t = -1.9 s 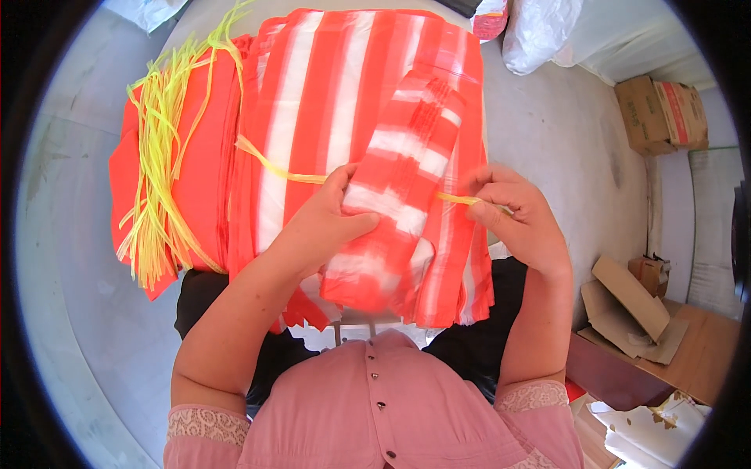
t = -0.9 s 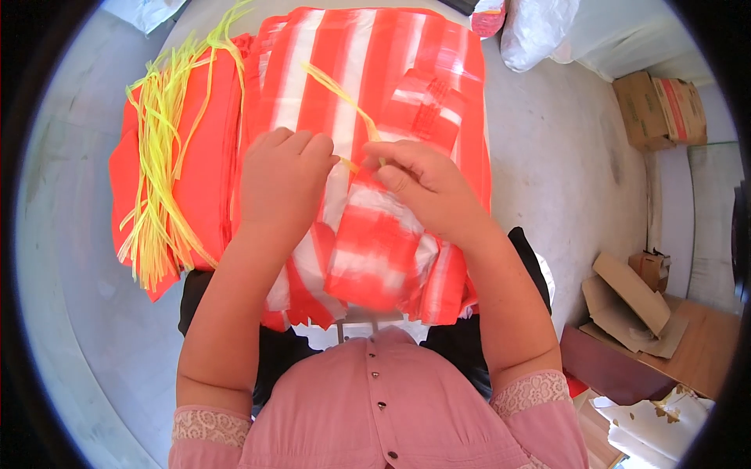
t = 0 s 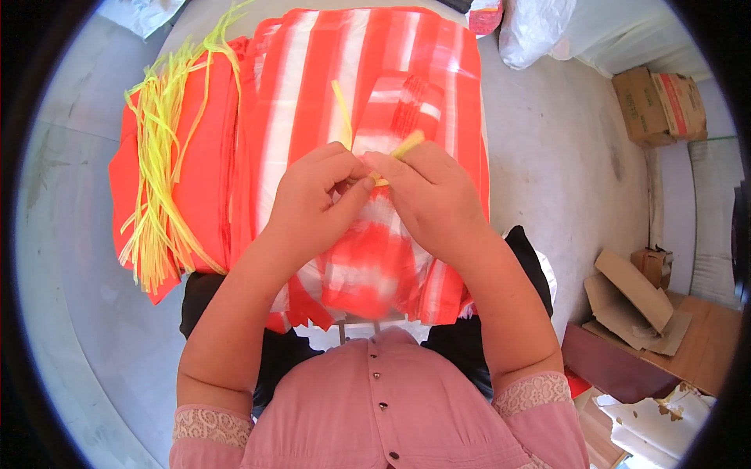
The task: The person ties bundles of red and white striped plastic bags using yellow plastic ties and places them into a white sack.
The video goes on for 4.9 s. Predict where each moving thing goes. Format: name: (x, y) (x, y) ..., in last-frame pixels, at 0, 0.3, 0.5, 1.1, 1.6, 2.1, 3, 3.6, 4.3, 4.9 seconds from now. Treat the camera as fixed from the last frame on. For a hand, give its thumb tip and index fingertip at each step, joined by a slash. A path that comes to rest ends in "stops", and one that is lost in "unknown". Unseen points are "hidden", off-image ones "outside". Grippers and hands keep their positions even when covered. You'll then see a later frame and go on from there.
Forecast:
rolled bundle of red and white striped bags: (380, 202) (380, 207) (377, 208) (371, 201) (376, 217) (376, 212) (374, 210) (374, 208) (380, 203) (364, 200)
yellow plastic tie: (380, 178) (383, 190) (382, 183) (371, 181) (358, 187) (387, 177) (367, 188) (369, 192) (369, 197) (365, 192)
left hand: (364, 185)/(361, 179) (365, 188)/(363, 184) (361, 185)/(359, 181) (332, 178)/(330, 173) (347, 198)/(341, 204) (356, 193)/(359, 181) (355, 193)/(352, 188) (347, 187)/(343, 182) (345, 201)/(337, 187) (345, 184)/(358, 167)
right hand: (386, 185)/(380, 173) (387, 200)/(389, 197) (389, 201)/(390, 195) (386, 185)/(393, 183) (363, 200)/(375, 201) (368, 192)/(370, 194) (377, 188)/(370, 172) (390, 203)/(383, 175) (420, 183)/(419, 162) (406, 171)/(437, 114)

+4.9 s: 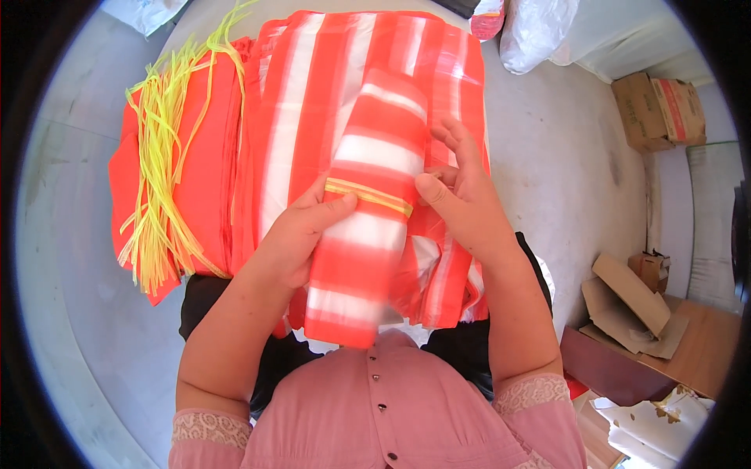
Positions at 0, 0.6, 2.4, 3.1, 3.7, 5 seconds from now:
rolled bundle of red and white striped bags: (368, 204) (388, 197) (413, 193) (410, 189) (431, 191) (567, 283)
yellow plastic tie: (368, 196) (382, 190) (382, 174) (409, 182) (430, 170) (572, 277)
left hand: (351, 188)/(363, 172) (383, 216)/(374, 176) (377, 235)/(370, 168) (374, 233)/(384, 195) (381, 248)/(393, 212) (362, 224)/(385, 175)
right hand: (412, 177)/(443, 120) (410, 181)/(439, 116) (428, 173)/(410, 149) (478, 101)/(488, 81) (447, 181)/(438, 149) (574, 283)/(583, 269)

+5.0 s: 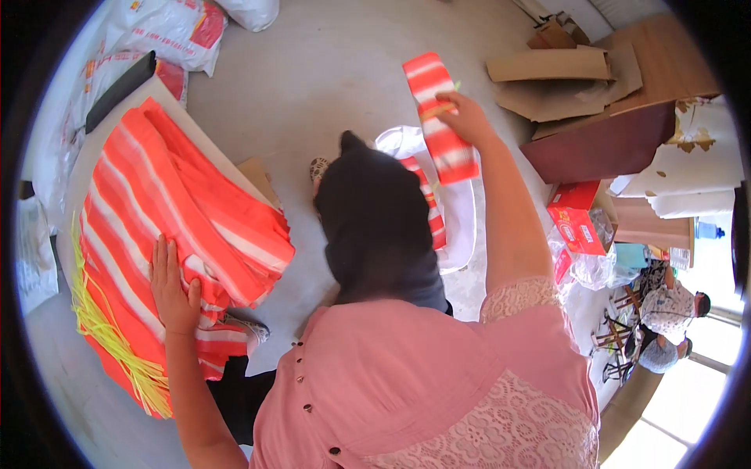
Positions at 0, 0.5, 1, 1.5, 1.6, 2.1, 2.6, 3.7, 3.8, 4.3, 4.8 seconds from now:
rolled bundle of red and white striped bags: (439, 120) (425, 222) (408, 211) (406, 209) (405, 208) (407, 201) hidden hidden hidden hidden hidden
yellow plastic tie: (437, 110) (420, 217) (410, 206) (395, 219) (393, 219) (405, 206) hidden hidden hidden hidden hidden
sheaf of red and white striped bags: (194, 211) (194, 211) (194, 211) (194, 211) (194, 211) (194, 211) (194, 211) (165, 209) (159, 201) (154, 197) (150, 205)
right hand: (438, 113)/(436, 94) (422, 223)/(419, 210) (395, 232)/(379, 220) (399, 221)/(390, 211) (398, 219)/(390, 208) (397, 237)/(388, 225) (395, 133)/(394, 121) (192, 269)/(173, 272) (175, 252)/(172, 251) (156, 230)/(156, 226) (170, 231)/(166, 237)

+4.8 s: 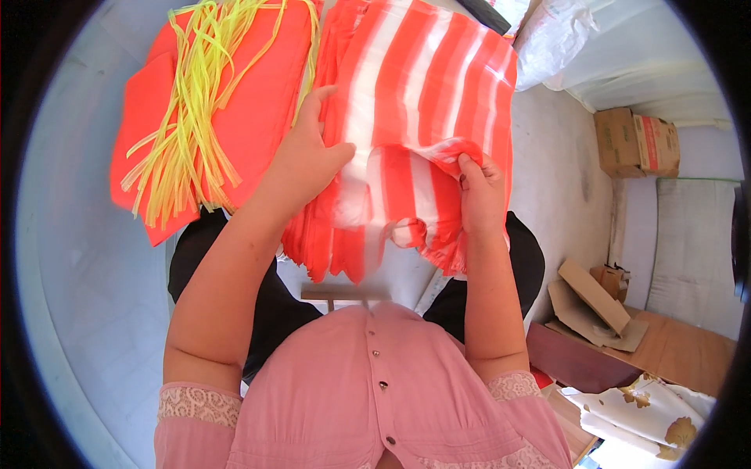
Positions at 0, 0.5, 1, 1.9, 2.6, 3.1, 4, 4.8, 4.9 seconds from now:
sheaf of red and white striped bags: (420, 91) (414, 103) (410, 114) (419, 97) (418, 106) (422, 104) (421, 107) (422, 97) (421, 98)
left hand: (347, 142)/(333, 88) (328, 176)/(333, 168) (322, 157)/(340, 178) (356, 133)/(350, 123) (394, 177)/(412, 167) (391, 186)/(414, 171) (399, 165)/(405, 155) (388, 195)/(418, 187) (388, 195)/(417, 187)
right hand: (464, 155)/(451, 149) (439, 177)/(427, 168) (368, 243)/(367, 198) (440, 156)/(447, 138) (442, 178)/(445, 159) (433, 204)/(430, 188) (506, 192)/(500, 172) (460, 160)/(444, 148) (452, 163)/(438, 148)

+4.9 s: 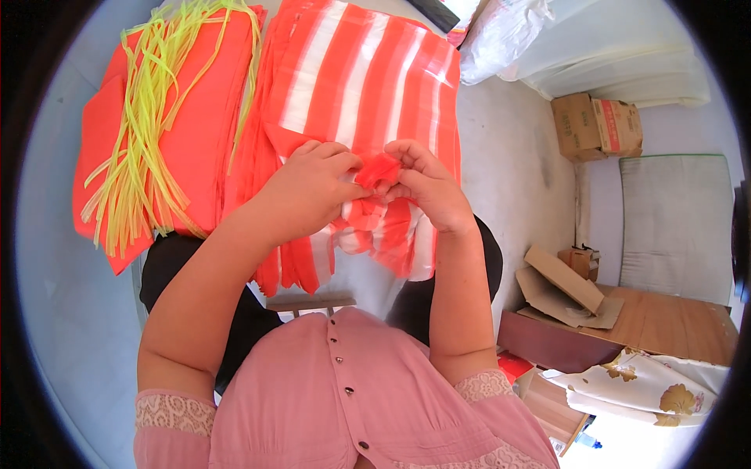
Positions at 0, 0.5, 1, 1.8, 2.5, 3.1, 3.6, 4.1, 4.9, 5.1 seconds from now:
sheaf of red and white striped bags: (366, 100) (364, 94) (365, 96) (366, 100) (363, 101) (356, 121) (359, 122) (357, 114) (357, 133) (358, 134)
left hand: (334, 202)/(363, 191) (338, 202)/(372, 192) (357, 188)/(363, 181) (349, 168)/(348, 160) (297, 157)/(306, 147) (282, 149)/(272, 147) (296, 176)/(319, 148) (269, 156)/(292, 137) (276, 124)/(263, 123) (269, 123)/(250, 112)
right hand: (396, 164)/(381, 150) (382, 165)/(375, 150) (375, 165)/(366, 153) (372, 196)/(372, 173) (409, 180)/(395, 164) (394, 158)/(400, 161) (401, 202)/(397, 165) (437, 195)/(425, 166) (440, 157)/(441, 156) (446, 164)/(456, 157)

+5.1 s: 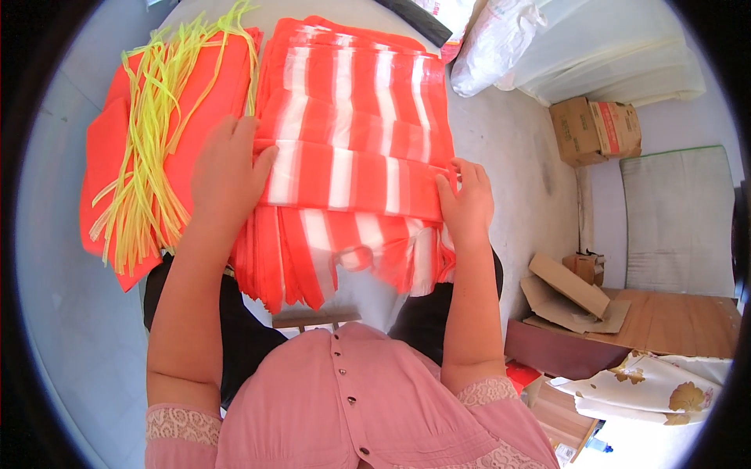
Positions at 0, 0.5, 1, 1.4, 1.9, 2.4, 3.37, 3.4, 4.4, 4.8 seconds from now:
sheaf of red and white striped bags: (354, 155) (351, 154) (357, 174) (348, 183) (354, 169) (345, 180) (346, 178) (345, 178) (358, 166) (363, 164)
left hand: (268, 147)/(250, 137) (280, 192)/(300, 157) (270, 162)/(272, 136) (327, 204)/(348, 162) (286, 166)/(303, 140) (276, 211)/(280, 184) (306, 205)/(333, 146) (306, 206)/(333, 146) (296, 202)/(336, 168) (314, 198)/(338, 166)
right hand: (443, 179)/(452, 172) (419, 211)/(412, 174) (451, 194)/(445, 176) (354, 210)/(353, 164) (432, 197)/(419, 171) (389, 201)/(387, 190) (377, 201)/(374, 179) (371, 203)/(366, 181) (421, 140)/(418, 128) (333, 206)/(321, 157)

